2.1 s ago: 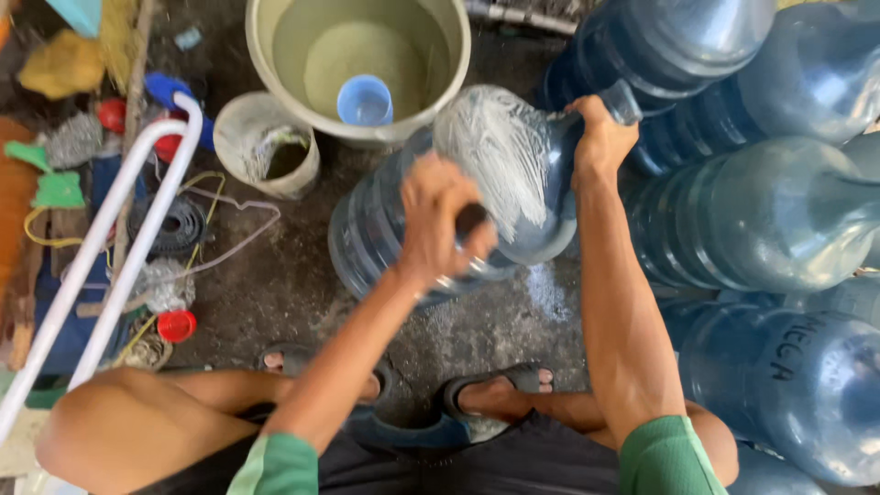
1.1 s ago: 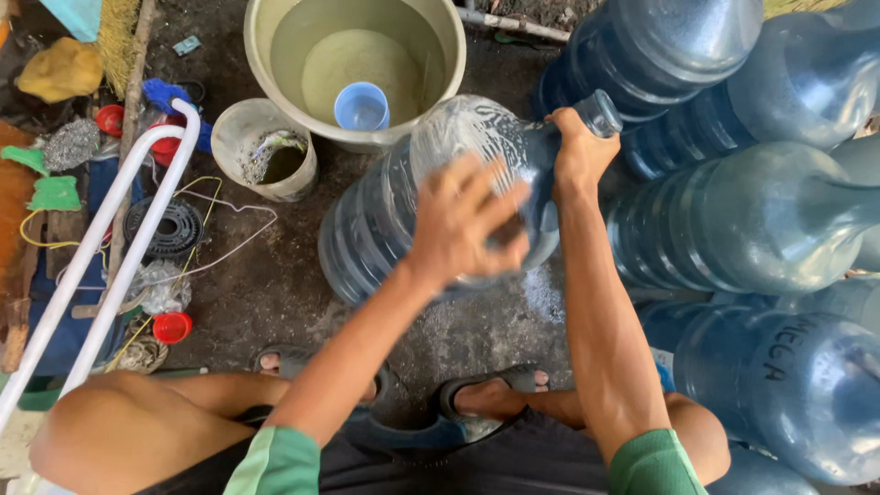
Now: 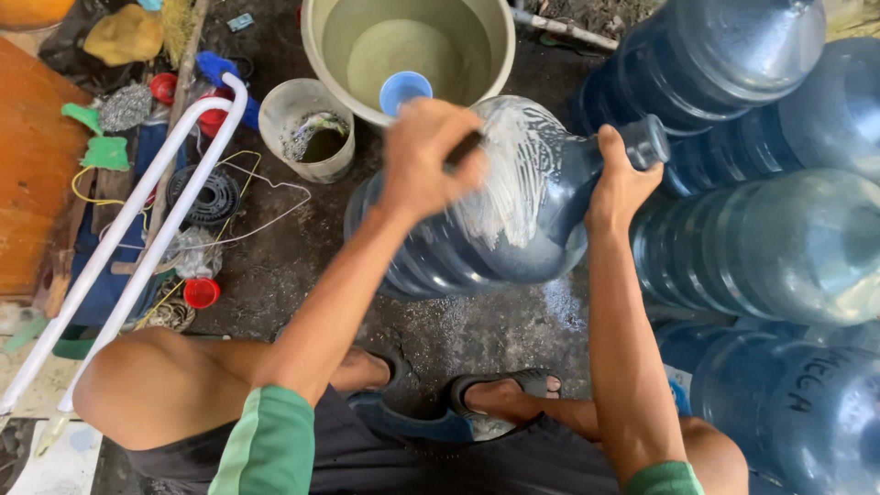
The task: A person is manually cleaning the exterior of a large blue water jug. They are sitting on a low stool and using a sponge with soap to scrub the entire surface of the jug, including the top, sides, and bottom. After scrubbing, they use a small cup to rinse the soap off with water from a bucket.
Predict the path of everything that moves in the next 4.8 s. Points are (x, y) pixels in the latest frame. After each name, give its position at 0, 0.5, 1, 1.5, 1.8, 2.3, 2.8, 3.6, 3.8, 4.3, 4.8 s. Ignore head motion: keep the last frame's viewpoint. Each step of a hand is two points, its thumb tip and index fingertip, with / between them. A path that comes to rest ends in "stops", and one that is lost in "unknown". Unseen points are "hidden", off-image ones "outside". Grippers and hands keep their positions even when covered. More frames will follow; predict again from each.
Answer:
soapy blue water jug with red label: (481, 199) (480, 188) (489, 188) (485, 191) (490, 190) (495, 189) (498, 189) (476, 195) stops
dark scrubbing sponge: (461, 148) (327, 145) (323, 110) (577, 247) (582, 231) (549, 249) (557, 178) (545, 193) (507, 135) (531, 218) (484, 113)
left hand: (489, 160)/(486, 129) (332, 152)/(312, 131) (334, 129)/(302, 111) (579, 274)/(594, 222) (591, 252)/(610, 209) (529, 157)/(525, 110) (567, 200)/(587, 169) (557, 202)/(535, 199) (516, 173)/(533, 163) (527, 240)/(555, 208) (514, 128)/(491, 97)
right hand: (604, 121)/(624, 139) (609, 127)/(628, 138) (613, 122)/(631, 131) (622, 123)/(639, 137) (631, 117)/(651, 131) (640, 128)/(660, 146) (643, 140)/(660, 156) (593, 120)/(621, 122) (573, 112)/(599, 114) (549, 107)/(568, 102) (555, 102)/(567, 101)

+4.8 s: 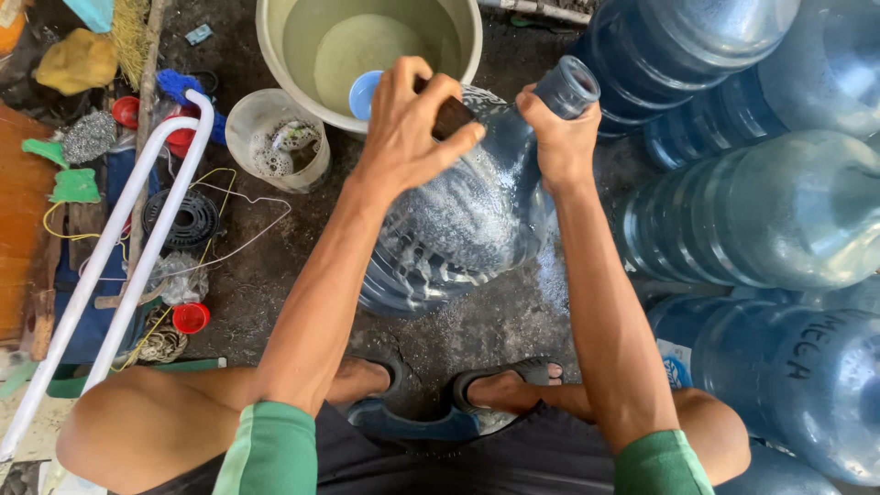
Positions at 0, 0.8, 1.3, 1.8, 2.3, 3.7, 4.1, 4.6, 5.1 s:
soapy blue water jug with red label: (454, 199) (450, 210) (472, 225) (473, 240) (516, 245) (507, 187) (521, 184) (525, 191) (537, 196)
dark scrubbing sponge: (447, 115) (530, 244) (468, 125) (519, 229) (493, 216) (538, 263) (532, 250) (462, 185) (524, 265)
left hand: (478, 129)/(452, 98) (568, 276)/(540, 240) (495, 155)/(475, 122) (542, 256)/(539, 209) (523, 243)/(498, 193) (572, 276)/(546, 234) (566, 263)/(542, 224) (486, 195)/(463, 164) (549, 291)/(528, 237)
right hand: (521, 96)/(533, 94) (533, 110)/(547, 94) (545, 133)/(545, 111) (543, 136)/(545, 108) (510, 122)/(549, 100) (591, 98)/(588, 86) (630, 96)/(619, 89) (626, 106)/(621, 91) (639, 119)/(632, 103)

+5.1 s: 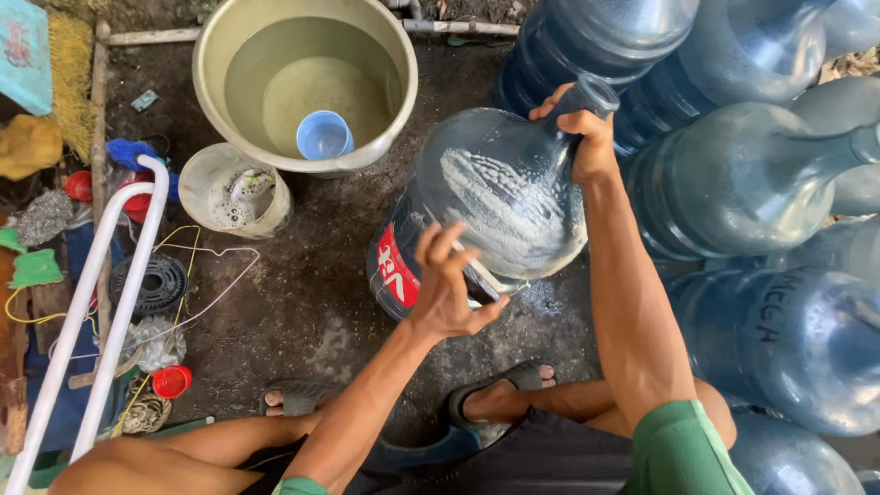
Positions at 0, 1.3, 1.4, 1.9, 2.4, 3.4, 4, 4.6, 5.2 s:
soapy blue water jug with red label: (484, 209) (494, 218) (491, 215) (462, 227) (440, 225) (430, 232) (420, 251) (453, 251) (424, 231)
dark scrubbing sponge: (477, 279) (451, 204) (501, 288) (421, 164) (486, 288) (483, 288) (404, 280) (423, 250) (455, 262)
left hand: (506, 300)/(477, 252) (475, 204)/(455, 155) (527, 296)/(526, 244) (454, 167)/(406, 132) (514, 303)/(485, 247) (515, 303)/(494, 246) (447, 295)/(413, 246) (457, 270)/(416, 220) (483, 285)/(449, 232)
right hand: (563, 123)/(555, 108) (578, 136)/(568, 119) (567, 135)/(557, 120) (506, 153)/(499, 136) (460, 154)/(460, 132) (437, 159)/(447, 140) (401, 210)/(419, 186) (450, 181)/(500, 181) (440, 171)/(437, 137)

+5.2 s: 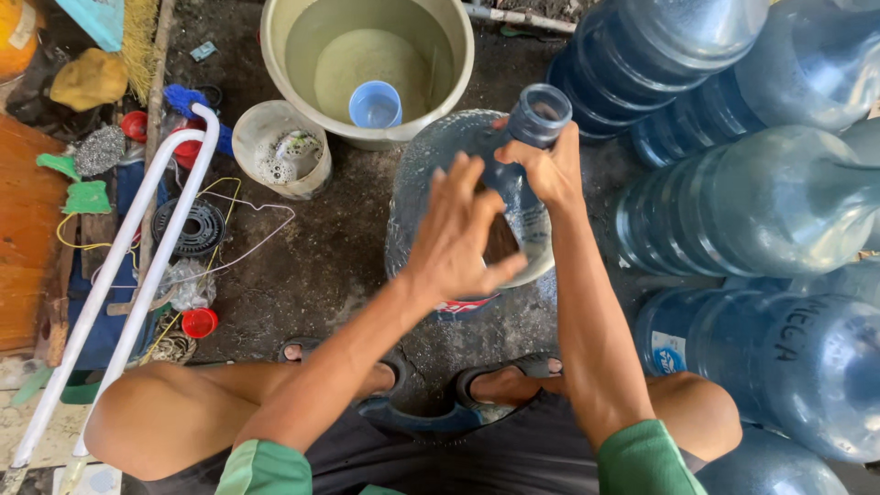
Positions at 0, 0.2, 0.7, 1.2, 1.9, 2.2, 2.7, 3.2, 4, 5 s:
soapy blue water jug with red label: (472, 206) (475, 205) (480, 198) (494, 200) (494, 183) (497, 182) (511, 179) (504, 178) (504, 178) (510, 172)
dark scrubbing sponge: (499, 238) (455, 154) (520, 219) (451, 139) (459, 138) (499, 205) (457, 170) (536, 237) (518, 247) (521, 195)
left hand: (523, 263)/(498, 208) (483, 175)/(446, 129) (553, 239)/(520, 188) (480, 152)/(436, 119) (489, 147)/(445, 116) (532, 210)/(528, 172) (491, 189)/(445, 156) (562, 257)/(535, 234) (535, 267)/(516, 244) (545, 202)/(513, 166)
right hand: (495, 150)/(496, 117) (490, 144)/(491, 112) (511, 136)/(507, 105) (538, 139)/(529, 107) (554, 111)/(541, 90) (557, 104)/(541, 84) (581, 102)/(571, 80) (577, 93)/(563, 76) (587, 95)/(579, 79) (598, 88)/(587, 79)

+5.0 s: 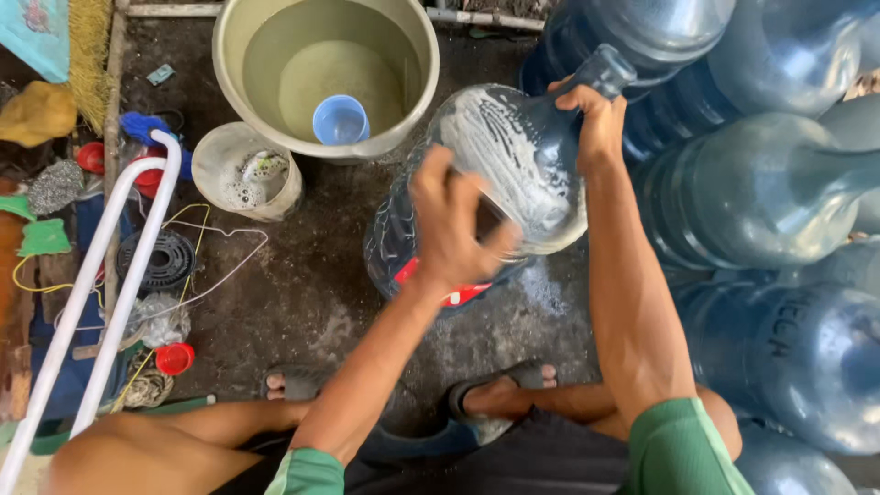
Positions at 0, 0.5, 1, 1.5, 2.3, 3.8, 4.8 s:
soapy blue water jug with red label: (484, 190) (497, 208) (479, 220) (489, 222) (494, 225) (454, 264) (432, 252)
dark scrubbing sponge: (490, 220) (515, 274) (493, 204) (490, 167) (509, 250) (389, 253) (372, 229)
left hand: (515, 227)/(480, 188) (541, 303)/(533, 258) (523, 223)/(515, 170) (518, 185)/(500, 143) (540, 270)/(513, 212) (413, 257)/(377, 224) (400, 224)/(351, 213)
right hand: (568, 100)/(557, 89) (587, 140)/(566, 111) (515, 136)/(560, 126) (528, 111)/(564, 108) (539, 120)/(555, 106) (468, 117)/(490, 119) (462, 188)/(485, 163)

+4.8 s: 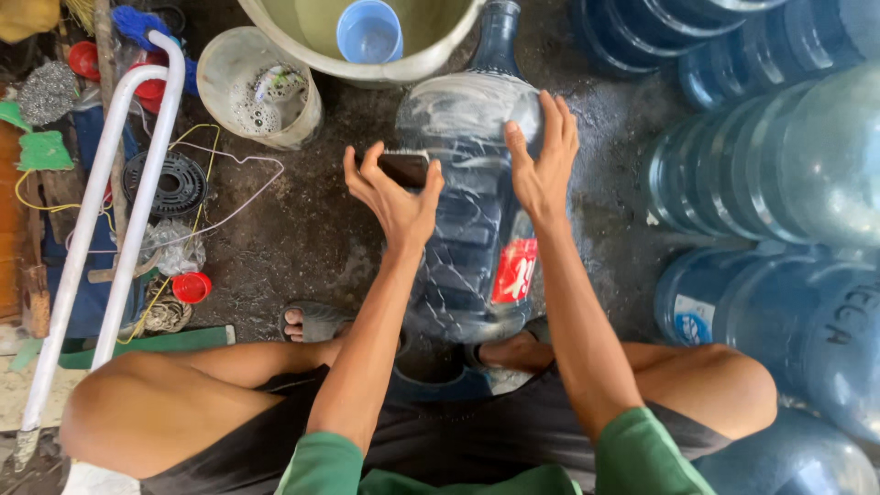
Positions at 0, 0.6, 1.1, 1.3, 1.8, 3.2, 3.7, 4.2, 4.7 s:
dark scrubbing sponge: (404, 169) (469, 176) (470, 160) (423, 166) (490, 193) (404, 150) (426, 145) (492, 144) (439, 163)
left hand: (436, 165)/(381, 149) (503, 178)/(458, 136) (503, 160)/(460, 108) (443, 161)/(397, 132) (520, 216)/(497, 150) (419, 136)/(400, 125) (453, 142)/(411, 111) (528, 161)/(493, 99) (471, 170)/(435, 121)
right hand: (513, 127)/(541, 95) (452, 237)/(501, 179) (450, 245)/(512, 175) (451, 243)/(522, 171) (481, 229)/(526, 179) (474, 255)/(548, 181) (548, 186)/(530, 184) (477, 223)/(550, 181) (475, 220)/(550, 179)

